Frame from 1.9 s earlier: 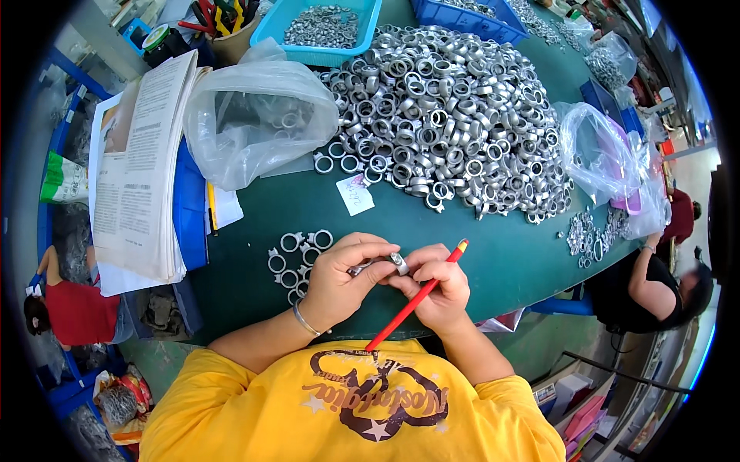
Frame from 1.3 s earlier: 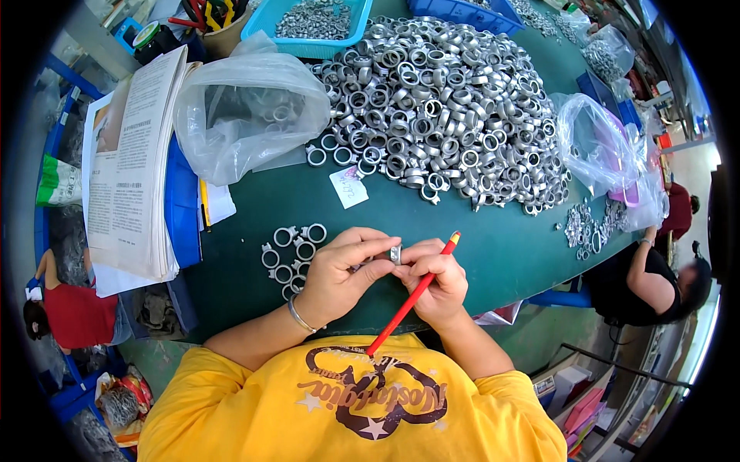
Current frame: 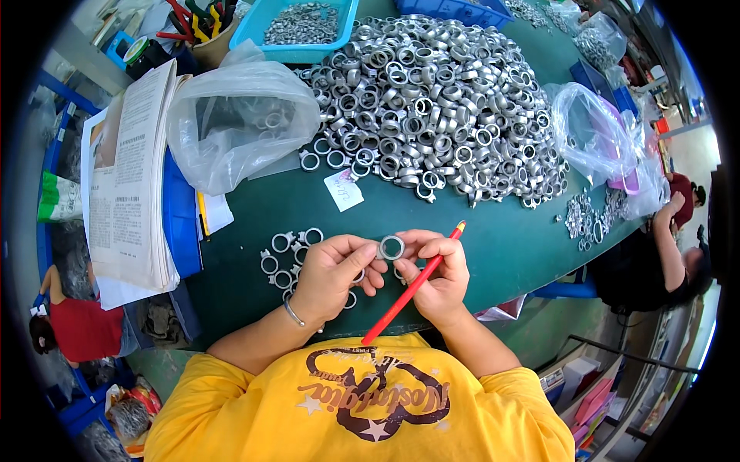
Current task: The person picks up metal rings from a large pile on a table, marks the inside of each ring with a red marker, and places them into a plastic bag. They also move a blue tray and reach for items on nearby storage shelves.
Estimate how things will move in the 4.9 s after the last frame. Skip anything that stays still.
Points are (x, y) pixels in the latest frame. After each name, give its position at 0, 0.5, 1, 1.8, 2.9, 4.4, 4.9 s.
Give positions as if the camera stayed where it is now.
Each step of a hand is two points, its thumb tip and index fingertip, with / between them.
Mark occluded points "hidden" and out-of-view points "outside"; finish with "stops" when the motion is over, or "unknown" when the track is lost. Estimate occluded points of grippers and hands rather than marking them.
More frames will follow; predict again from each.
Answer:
red marker pencil: (414, 285) (411, 290) (409, 285) (424, 216) (427, 292) (438, 299) (439, 261)
silver metal ring: hidden hidden hidden (431, 181) (399, 255) (389, 273) (378, 266)
silver metal ring: hidden hidden hidden hidden (424, 193) (424, 193) (413, 226)
left hand: (369, 245)/(380, 250) (373, 251)/(388, 263) (382, 264)/(384, 238) (368, 248)/(379, 246) (385, 269)/(388, 262) (375, 252)/(398, 252) (366, 248)/(387, 241)
right hand: (398, 262)/(422, 254) (390, 269)/(418, 258) (387, 273)/(418, 258) (428, 194)/(439, 196) (397, 275)/(430, 264) (405, 272)/(432, 261) (419, 235)/(442, 227)

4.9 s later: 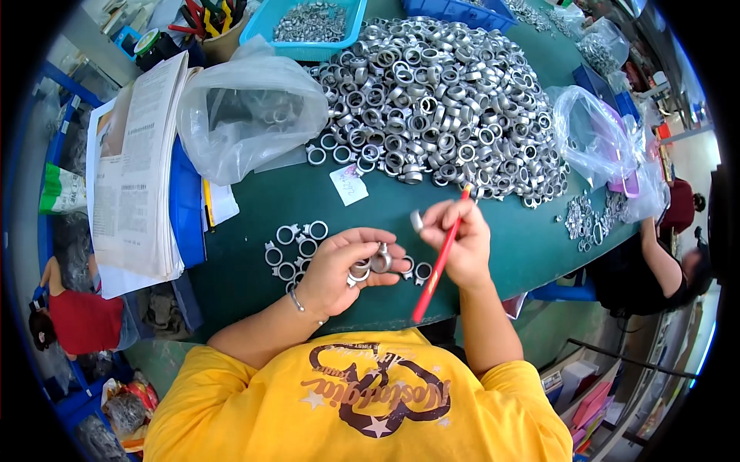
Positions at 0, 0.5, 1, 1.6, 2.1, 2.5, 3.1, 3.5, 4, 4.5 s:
red marker pencil: (442, 256) (420, 279) (431, 277) (431, 279) (425, 286) (440, 288) (432, 297) (431, 305) (428, 292) (437, 296)
handful of metal rings: (360, 269) (360, 257) (361, 263) (359, 259) (362, 267) (357, 269) (373, 268) (373, 278) (369, 270) (366, 269)
silver metal ring: (417, 221) (396, 245) (401, 245) (399, 249) (390, 250) (373, 256) hidden hidden hidden hidden
silver metal ring: (423, 271) hidden hidden hidden hidden (424, 271) (414, 280) (401, 280) (408, 264) (408, 265)
left hand: (371, 242)/(391, 236) (391, 260)/(390, 250) (394, 263)/(395, 253) (390, 257)/(393, 241) (376, 242)/(388, 233) (370, 239)/(380, 237) (398, 274)/(401, 259) (391, 271)/(397, 261) (399, 276)/(393, 262) (395, 271)/(397, 258)
right hand: (423, 231)/(446, 223) (402, 260)/(420, 264) (404, 262)/(434, 247) (409, 260)/(440, 257) (407, 263)/(434, 266) (434, 279)/(443, 275) (409, 292)/(441, 284) (404, 296)/(429, 270) (405, 280)/(437, 271) (414, 277)/(449, 276)

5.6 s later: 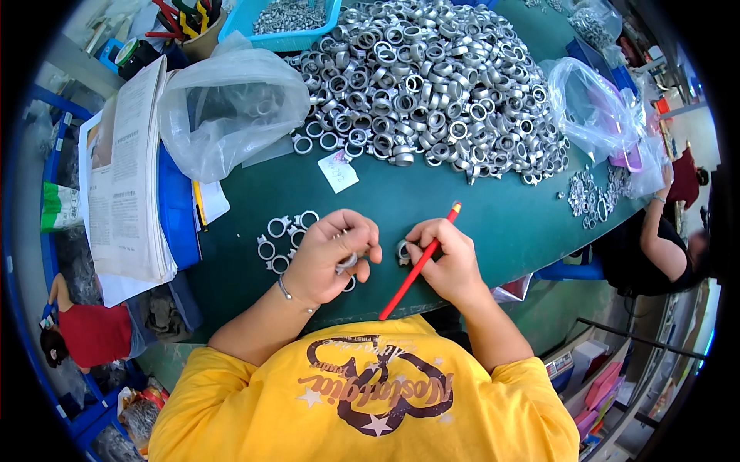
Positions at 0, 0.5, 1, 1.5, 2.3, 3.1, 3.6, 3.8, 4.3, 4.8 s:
red marker pencil: (421, 263) (437, 270) (435, 274) (437, 275) (427, 274) (434, 273) (431, 275) (429, 276) (431, 276) (415, 207)
handful of metal rings: (346, 258) (365, 259) (361, 251) (359, 251) (366, 255) (360, 250) stops
silver metal ring: (405, 249) (398, 248) (403, 245) (403, 251) (398, 248) (391, 239) (392, 244) (392, 246) (387, 252) (386, 251)
left hand: (360, 228)/(365, 229) (396, 268)/(393, 255) (387, 252)/(384, 248) (388, 250)/(385, 245) (397, 264)/(394, 240) (388, 254)/(388, 226) (390, 256)/(388, 231) (391, 258)/(390, 234) (390, 258)/(379, 243) (388, 257)/(376, 246)
right hand: (415, 245)/(429, 244) (414, 242)/(432, 233) (399, 265)/(438, 244) (407, 266)/(437, 234) (401, 268)/(434, 242) (401, 250)/(425, 239) (400, 253)/(421, 242) (399, 252)/(420, 245) (401, 246)/(416, 243) (407, 188)/(408, 183)

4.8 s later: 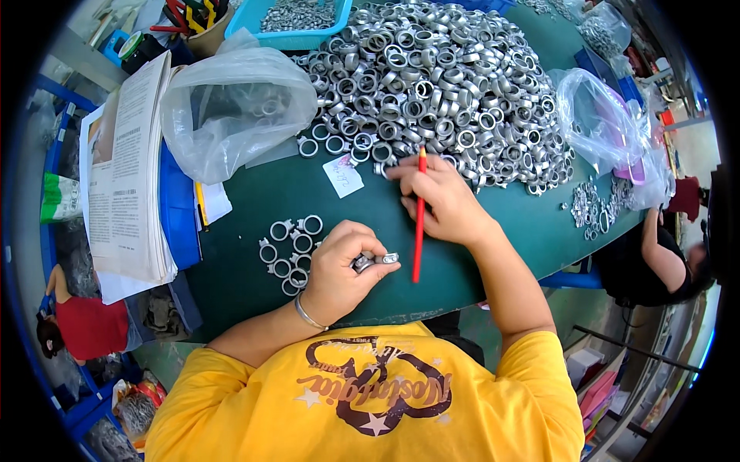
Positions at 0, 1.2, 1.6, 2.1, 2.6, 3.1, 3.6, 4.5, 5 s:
red marker pencil: (420, 215) (448, 264) (433, 289) (435, 281) (441, 281) (446, 283) (491, 289) (420, 280) (420, 282)
silver metal ring: hidden (437, 231) (408, 258) (402, 255) (403, 258) (402, 256) (400, 255) (406, 262) (405, 262)
left hand: (391, 265)/(379, 253) (370, 240)/(381, 234) (399, 266)/(398, 262) (398, 272)/(397, 263) (399, 273)/(397, 265) (398, 272)/(395, 265) (396, 270)/(392, 264) (396, 267)/(397, 256) (394, 266)/(396, 254)
right hand: (412, 196)/(414, 190) (440, 245)/(451, 242) (419, 267)/(439, 263) (425, 247)/(435, 245) (423, 248)/(430, 244) (440, 245)/(439, 232) (449, 259)/(449, 251) (409, 268)/(428, 260) (408, 267)/(428, 268)

